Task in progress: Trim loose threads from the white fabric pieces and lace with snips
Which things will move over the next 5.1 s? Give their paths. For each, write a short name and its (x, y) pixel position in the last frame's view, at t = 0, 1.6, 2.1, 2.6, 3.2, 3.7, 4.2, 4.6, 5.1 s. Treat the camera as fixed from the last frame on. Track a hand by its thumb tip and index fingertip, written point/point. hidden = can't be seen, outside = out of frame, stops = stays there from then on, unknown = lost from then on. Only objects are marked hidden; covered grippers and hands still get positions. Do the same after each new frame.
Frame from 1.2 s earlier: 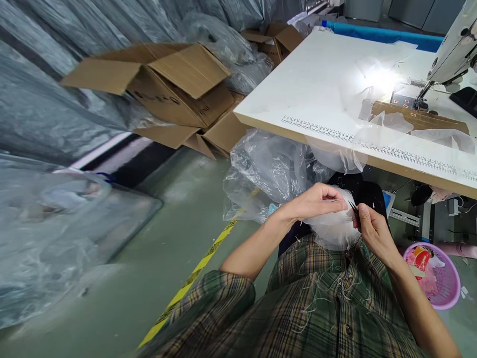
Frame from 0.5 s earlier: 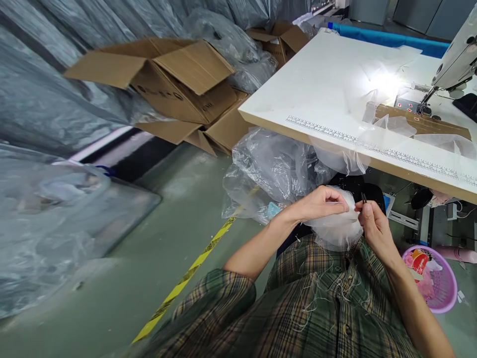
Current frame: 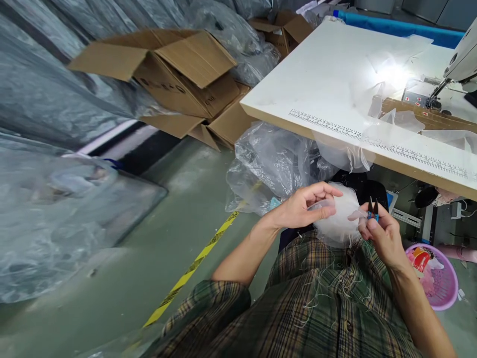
blue-handled thread snips: (373, 212) (359, 214) (372, 178) (362, 221) (359, 231) (351, 213) (347, 214) (358, 230) (370, 218)
sheer white fabric piece: (337, 156) (337, 156) (335, 156) (332, 193) (329, 222) (328, 216) (327, 220) (331, 238) (338, 210)
chain of sheer white fabric pieces: (386, 126) (386, 126) (386, 126) (390, 113) (376, 116) stops
left hand: (338, 213)/(342, 199) (351, 214)/(354, 187) (333, 158)/(331, 160) (340, 180)/(345, 179) (347, 216)/(342, 208) (344, 209)/(344, 211) (342, 210)/(342, 214) (347, 225)/(344, 230) (340, 194)/(343, 186)
right hand: (368, 217)/(356, 212) (360, 199)/(354, 209) (360, 171)/(370, 168) (349, 214)/(349, 217) (347, 229)/(348, 232) (353, 206)/(353, 227) (346, 207)/(348, 225) (343, 230)/(342, 232) (357, 213)/(359, 223)

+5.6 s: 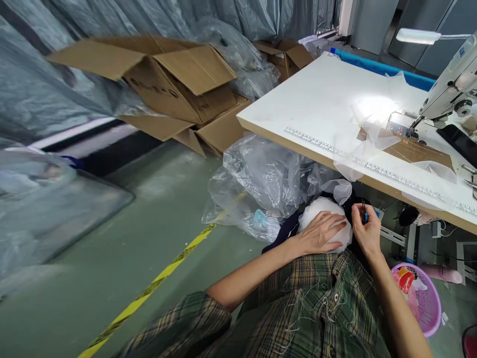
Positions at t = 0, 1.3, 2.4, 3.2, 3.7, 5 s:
blue-handled thread snips: (364, 214) (352, 240) (339, 223) (370, 202) (352, 229) (340, 219)
sheer white fabric piece: (338, 190) (322, 240) (322, 235) (326, 234) hidden hidden
sheer white fabric piece: hidden (339, 189) (339, 189) (347, 192) (323, 233) (319, 231)
chain of sheer white fabric pieces: (367, 144) (366, 137) (371, 138) (371, 138) (364, 139) (365, 133)
left hand: (342, 246)/(347, 227) (338, 226)/(330, 220) (333, 225)/(332, 229) (341, 191)/(341, 183) (341, 207)/(347, 202) (335, 220)/(331, 222)
right hand: (353, 207)/(352, 209) (336, 233)/(331, 238) (337, 222)/(334, 234) (359, 196)/(362, 190) (329, 221)/(332, 226) (340, 211)/(335, 226)

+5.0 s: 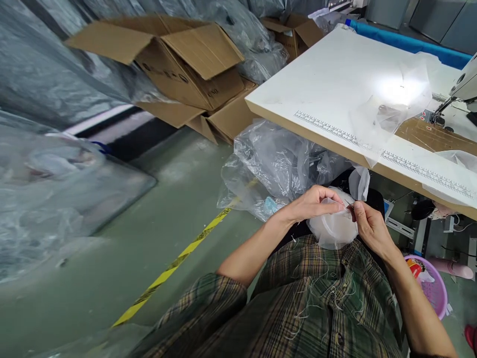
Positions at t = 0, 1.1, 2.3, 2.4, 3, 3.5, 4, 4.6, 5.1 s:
blue-handled thread snips: (352, 210) (351, 212) (378, 229) (370, 229) (355, 221) (375, 199) (363, 248) (383, 232) (357, 221)
sheer white fabric piece: (332, 221) (332, 222) (343, 221) (341, 219) (333, 214) hidden hidden hidden hidden
sheer white fabric piece: (359, 182) (359, 182) (359, 182) (359, 182) (359, 182) (349, 187) (335, 230) (345, 226) (341, 234)
chain of sheer white fabric pieces: (382, 114) (382, 114) (382, 114) (382, 114) (382, 114) (382, 114) (397, 120) stops
left hand: (347, 210)/(343, 211) (347, 215)/(344, 217) (342, 215)/(342, 192) (346, 238)/(348, 199) (345, 238)/(353, 206) (340, 201)/(337, 197) (349, 228)/(344, 229) (355, 218)/(351, 217) (351, 223)/(352, 224)
right hand: (353, 202)/(346, 216) (350, 209)/(353, 226) (364, 221)/(363, 221) (361, 219)/(358, 218) (360, 206)/(354, 213) (357, 192)/(357, 197) (340, 248)/(348, 254) (389, 216)/(367, 223) (357, 216)/(358, 237)

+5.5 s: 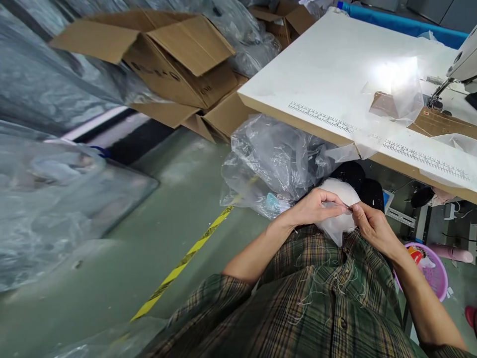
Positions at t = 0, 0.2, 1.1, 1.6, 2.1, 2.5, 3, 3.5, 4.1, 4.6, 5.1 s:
blue-handled thread snips: (351, 209) (348, 209) (379, 195) (367, 182) (364, 236) (365, 230) (374, 218) (345, 203) (346, 206) (370, 224) (382, 210)
sheer white fabric piece: (344, 153) (344, 153) (346, 157) (343, 167) (336, 228) (328, 224) (338, 213) (334, 219) (332, 217) (338, 212) (338, 207)
chain of sheer white fabric pieces: (391, 103) (391, 103) (391, 103) (391, 103) (391, 119) stops
left hand: (347, 211)/(346, 215) (348, 212)/(343, 219) (343, 168)/(335, 161) (341, 174)/(335, 179) (348, 221)/(352, 220) (346, 208)/(341, 203) (346, 205)/(343, 207) (343, 207)/(343, 210) (344, 209)/(342, 214) (335, 203)/(338, 195) (351, 233)/(359, 210)
right hand: (351, 205)/(356, 221) (347, 206)/(354, 222) (366, 187)/(367, 189) (350, 178)/(354, 183) (340, 228)/(338, 230) (344, 224)/(343, 230) (375, 204)/(353, 211) (345, 198)/(348, 217) (345, 205)/(345, 216) (356, 219)/(357, 228) (368, 203)/(367, 204)

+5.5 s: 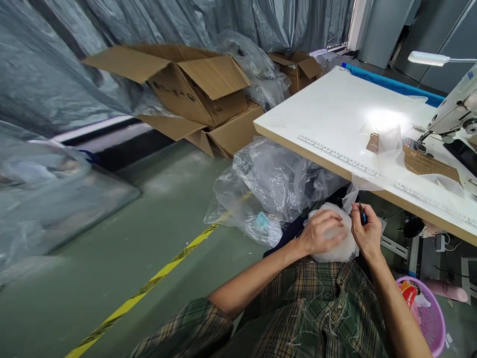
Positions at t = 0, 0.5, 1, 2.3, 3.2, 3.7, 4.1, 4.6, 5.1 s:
blue-handled thread snips: (362, 216) (366, 218) (375, 218) (360, 211) (384, 200) (378, 218) (340, 227) stops
sheer white fabric piece: (350, 197) (343, 190) (360, 203) (349, 197) (350, 198) (335, 227) (324, 233) (319, 233) (320, 236)
chain of sheer white fabric pieces: (385, 158) (385, 158) (384, 159) (382, 158) (377, 159) (373, 154) stops
left hand: (344, 235)/(343, 223) (342, 202)/(344, 204) (350, 249)/(352, 235) (338, 204)/(338, 193) (345, 224)/(341, 225) (340, 231)/(341, 229) (335, 227)/(335, 228) stops
right hand: (353, 207)/(350, 210) (355, 208)/(351, 210) (360, 208)/(356, 212) (348, 204)/(346, 207) (371, 189)/(370, 196) (384, 204)/(360, 202) (343, 222)/(331, 235) (341, 224)/(330, 233) (341, 224)/(334, 236)

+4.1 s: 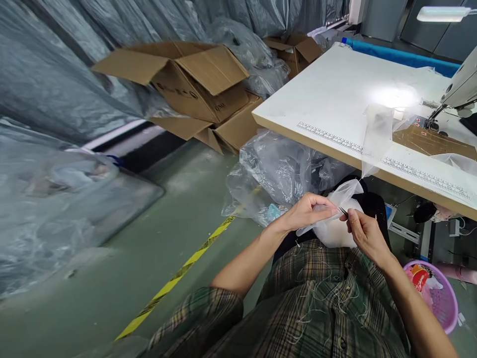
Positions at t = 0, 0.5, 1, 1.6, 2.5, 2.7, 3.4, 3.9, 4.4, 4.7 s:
blue-handled thread snips: (345, 214) (343, 215) (343, 214) (363, 264) (383, 214) (373, 194) (359, 237) (352, 209) (349, 211) (361, 212)
sheer white fabric piece: (325, 219) (321, 219) (322, 221) (331, 262) (339, 216) hidden hidden hidden hidden hidden
sheer white fabric piece: (349, 191) (349, 191) (349, 191) (349, 191) (349, 191) (353, 183) (323, 230) (330, 223) (329, 221) (332, 225)
chain of sheer white fabric pieces: (377, 137) (377, 137) (377, 137) (377, 137) (377, 137) (377, 137) (370, 148) stops
left hand: (340, 213)/(341, 215) (338, 213)/(339, 217) (341, 212)/(339, 216) (332, 258)/(338, 251) (354, 245)/(361, 227) (353, 242)/(359, 228) (350, 211)/(347, 217) (349, 209)/(347, 211) (346, 211)/(345, 214) (347, 218)/(345, 222)
right hand: (348, 209)/(337, 222) (346, 210)/(336, 220) (346, 211)/(340, 223) (341, 260)/(349, 270) (370, 205)/(370, 205) (360, 188)/(365, 183) (335, 228)/(342, 235) (355, 202)/(352, 222) (348, 208)/(349, 224) (350, 219)/(346, 220)

